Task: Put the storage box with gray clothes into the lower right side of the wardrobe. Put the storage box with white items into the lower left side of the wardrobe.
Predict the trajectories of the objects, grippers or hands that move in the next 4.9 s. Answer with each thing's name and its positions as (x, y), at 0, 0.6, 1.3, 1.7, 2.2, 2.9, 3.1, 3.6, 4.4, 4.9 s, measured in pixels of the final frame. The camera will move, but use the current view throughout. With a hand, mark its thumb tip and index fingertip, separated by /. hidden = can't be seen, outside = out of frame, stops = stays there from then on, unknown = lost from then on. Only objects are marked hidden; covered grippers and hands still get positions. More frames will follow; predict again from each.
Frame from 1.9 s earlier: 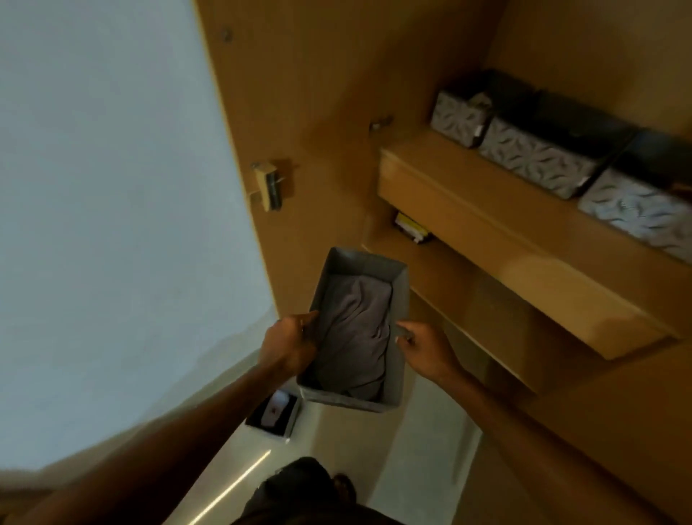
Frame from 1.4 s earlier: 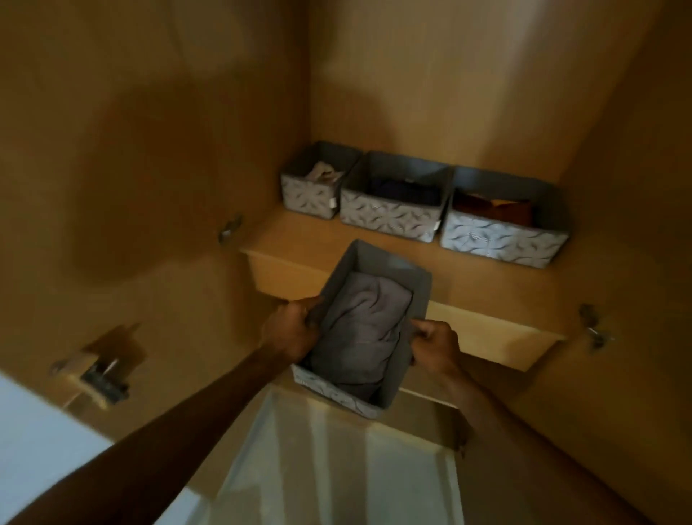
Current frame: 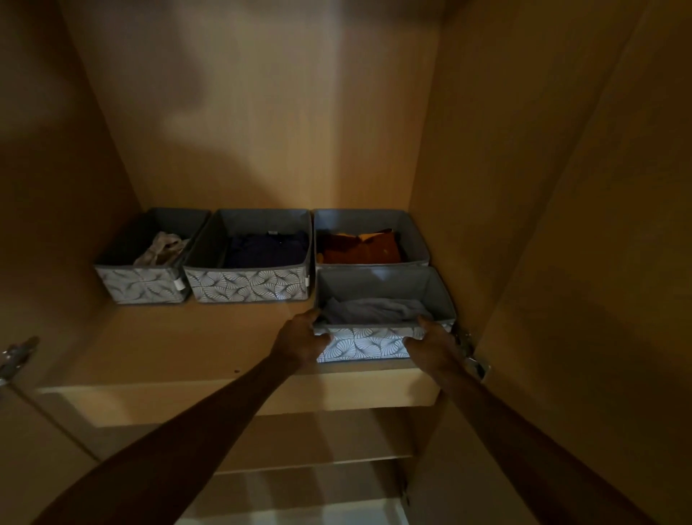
patterned storage box with gray clothes: (382, 315) (380, 313) (363, 316) stops
left hand: (334, 337)/(330, 312) (329, 343)/(321, 317) outside outside unknown
right hand: (406, 337)/(418, 313) (406, 346)/(421, 315) outside outside outside outside outside outside outside (197, 492)/(175, 477)

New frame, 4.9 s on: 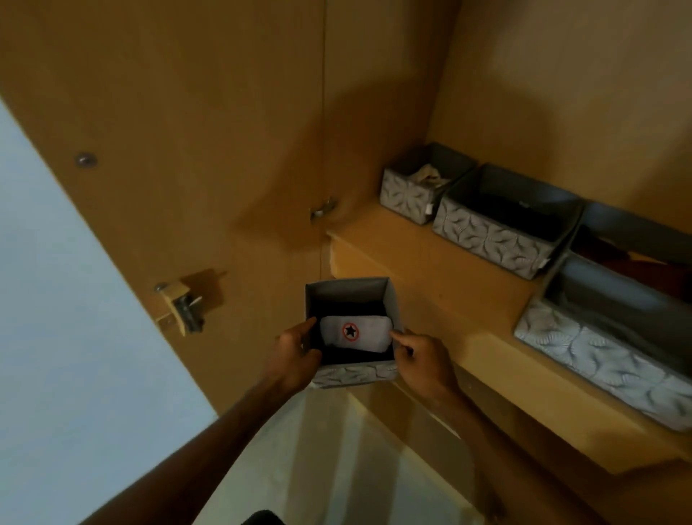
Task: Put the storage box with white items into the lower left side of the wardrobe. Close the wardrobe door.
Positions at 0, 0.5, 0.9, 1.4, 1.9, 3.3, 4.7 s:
small storage box with white star sock: (353, 331) (391, 225) (392, 217) (382, 212) stops
left hand: (314, 353)/(327, 316) (357, 208)/(367, 194) (363, 226)/(366, 206) (354, 237)/(360, 193) (351, 234)/(357, 190) (364, 260)/(365, 246) outside
right hand: (400, 344)/(390, 326) (422, 239)/(418, 227) (391, 221)/(400, 221) (387, 224)/(392, 215) (375, 226)/(382, 208) (403, 256)/(408, 247) outside

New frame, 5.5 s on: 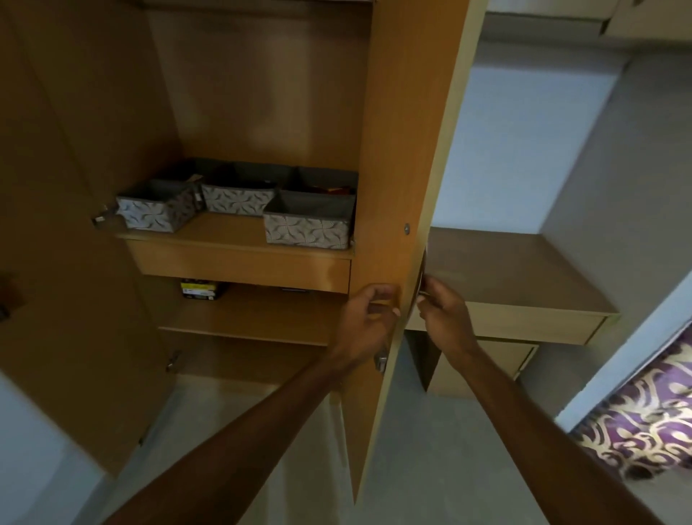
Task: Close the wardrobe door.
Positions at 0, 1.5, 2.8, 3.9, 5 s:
wooden wardrobe door with keyhole: (405, 227) (254, 148) (256, 126) (232, 133) (232, 133)
wooden wardrobe door with latch and poster: (59, 292) (59, 292) (59, 292) (59, 292) outside
left hand: (397, 309)/(397, 290) (195, 232)/(198, 217) (203, 182)/(216, 181) outside (15, 215)/(26, 213)
right hand: (420, 297)/(408, 277) (212, 228)/(214, 228) (222, 190)/(224, 191) outside (17, 204)/(44, 199)

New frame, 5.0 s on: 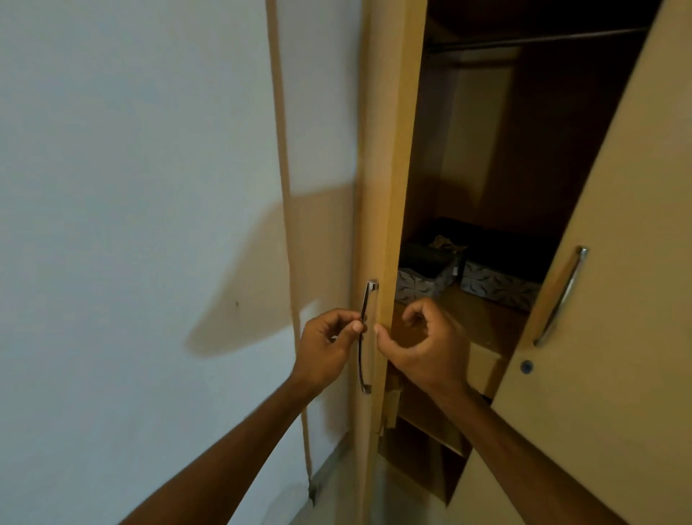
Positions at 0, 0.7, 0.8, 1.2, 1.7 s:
wooden wardrobe door with keyhole: (616, 303) (616, 303) (616, 303) outside outside
wooden wardrobe door with latch and poster: (384, 227) (432, 223) (432, 225) (440, 216) (426, 206)
left hand: (357, 323)/(365, 320) (475, 309)/(475, 310) (485, 305)/(485, 306) (520, 283)/(516, 287) (523, 275)/(521, 277)
right hand: (380, 327)/(403, 322) (505, 305)/(555, 278) (518, 300)/(571, 273) (548, 275)/(622, 242) (552, 262)/(630, 227)

